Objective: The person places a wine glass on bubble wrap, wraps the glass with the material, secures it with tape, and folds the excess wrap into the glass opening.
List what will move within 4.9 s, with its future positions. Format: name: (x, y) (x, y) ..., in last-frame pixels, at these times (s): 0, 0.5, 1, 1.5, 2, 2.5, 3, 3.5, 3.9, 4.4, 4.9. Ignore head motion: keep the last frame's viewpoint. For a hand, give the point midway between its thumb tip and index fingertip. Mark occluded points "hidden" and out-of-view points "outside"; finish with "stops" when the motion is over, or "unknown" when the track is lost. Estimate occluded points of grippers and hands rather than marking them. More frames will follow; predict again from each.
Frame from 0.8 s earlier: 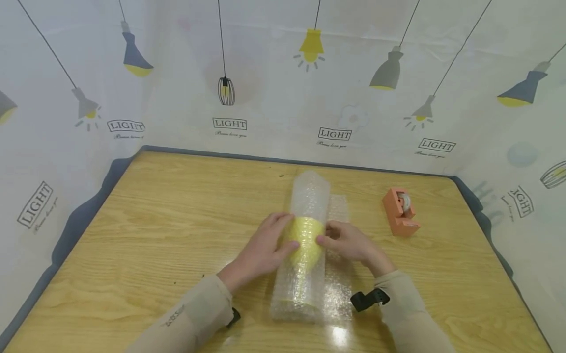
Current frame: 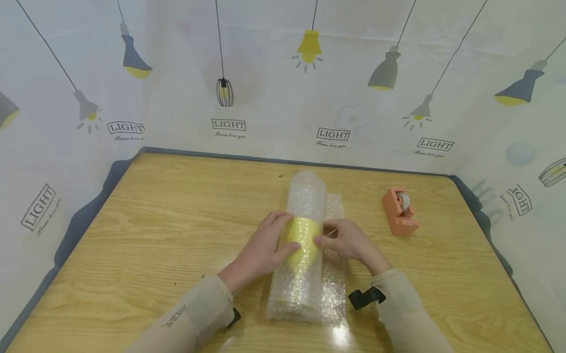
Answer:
yellow wine glass in bubble wrap: (302, 244) (307, 245) (310, 245) (314, 246) (317, 246) (319, 246) (321, 247) (323, 247) (325, 247) stops
left hand: (297, 226) (306, 228) (311, 228) (317, 231) (324, 232) (331, 233) (329, 234) (313, 231) (314, 231) (319, 233) (319, 233)
right hand: (315, 231) (323, 232) (327, 235) (329, 230) (325, 232) (328, 234) (329, 234) (333, 237) (337, 235) (342, 236) (342, 236)

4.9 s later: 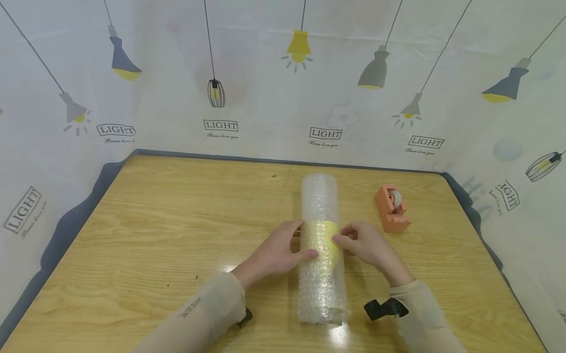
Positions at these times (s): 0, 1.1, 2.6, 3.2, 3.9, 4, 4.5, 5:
yellow wine glass in bubble wrap: (321, 247) (307, 248) (316, 249) (311, 249) (312, 250) (314, 250) (319, 250) (322, 251)
left hand: (312, 232) (298, 227) (315, 227) (314, 230) (308, 232) (308, 233) (310, 236) (317, 236)
right hand: (335, 234) (323, 238) (324, 232) (318, 236) (324, 234) (326, 234) (333, 235) (332, 234)

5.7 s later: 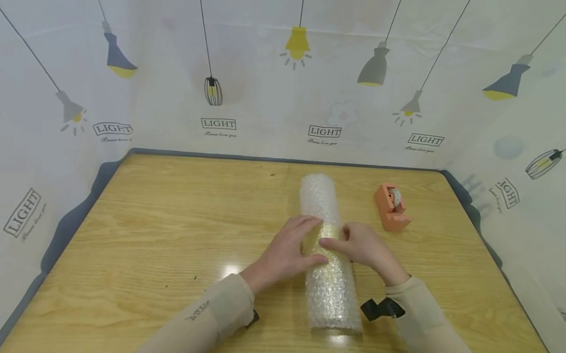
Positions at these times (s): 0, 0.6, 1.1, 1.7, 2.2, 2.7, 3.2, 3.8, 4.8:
left hand: (323, 236) (317, 236) (315, 237) (311, 235) (318, 236) (327, 237) (330, 238) stops
right hand: (329, 241) (323, 242) (326, 234) (320, 234) (327, 238) (337, 236) (353, 225) (396, 210) (389, 214)

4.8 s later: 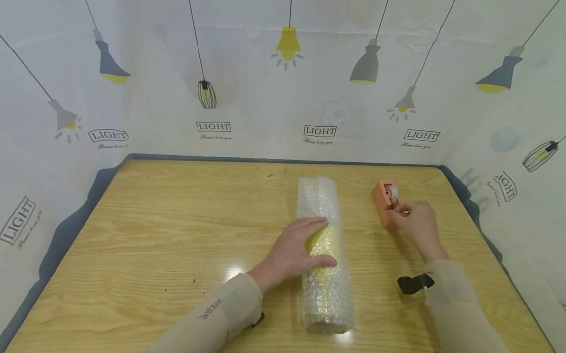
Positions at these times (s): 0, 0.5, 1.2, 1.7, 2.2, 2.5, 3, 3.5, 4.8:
piece of clear tape: hidden hidden hidden (397, 214) (401, 224) stops
right hand: (387, 212) (387, 206) (390, 205) (400, 213) (396, 228) stops

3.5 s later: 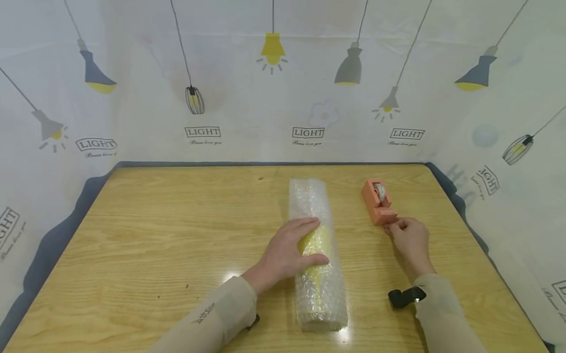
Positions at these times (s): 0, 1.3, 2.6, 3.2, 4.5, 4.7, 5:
piece of clear tape: (390, 223) (391, 225) (358, 230) (344, 234) (320, 239) stops
right hand: (388, 226) (386, 229) (355, 226) (341, 234) (325, 243) stops

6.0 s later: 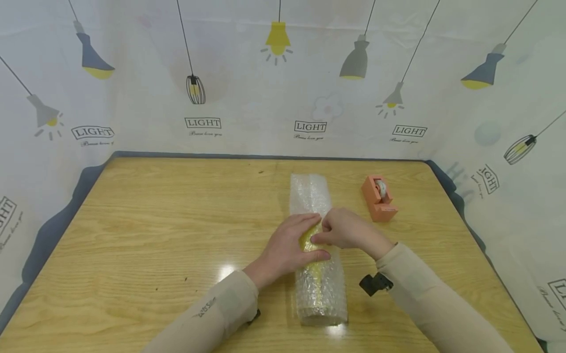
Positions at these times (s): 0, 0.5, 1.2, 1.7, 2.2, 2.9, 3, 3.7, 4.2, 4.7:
yellow wine glass in bubble wrap: hidden (317, 246) (316, 246) (315, 246) (314, 246) (314, 246) (314, 246) (312, 245) (309, 240) (307, 224)
right hand: (321, 237) (319, 237) (324, 239) (330, 239) (334, 238) (333, 241) (332, 242) (319, 235) (316, 228) (317, 214)

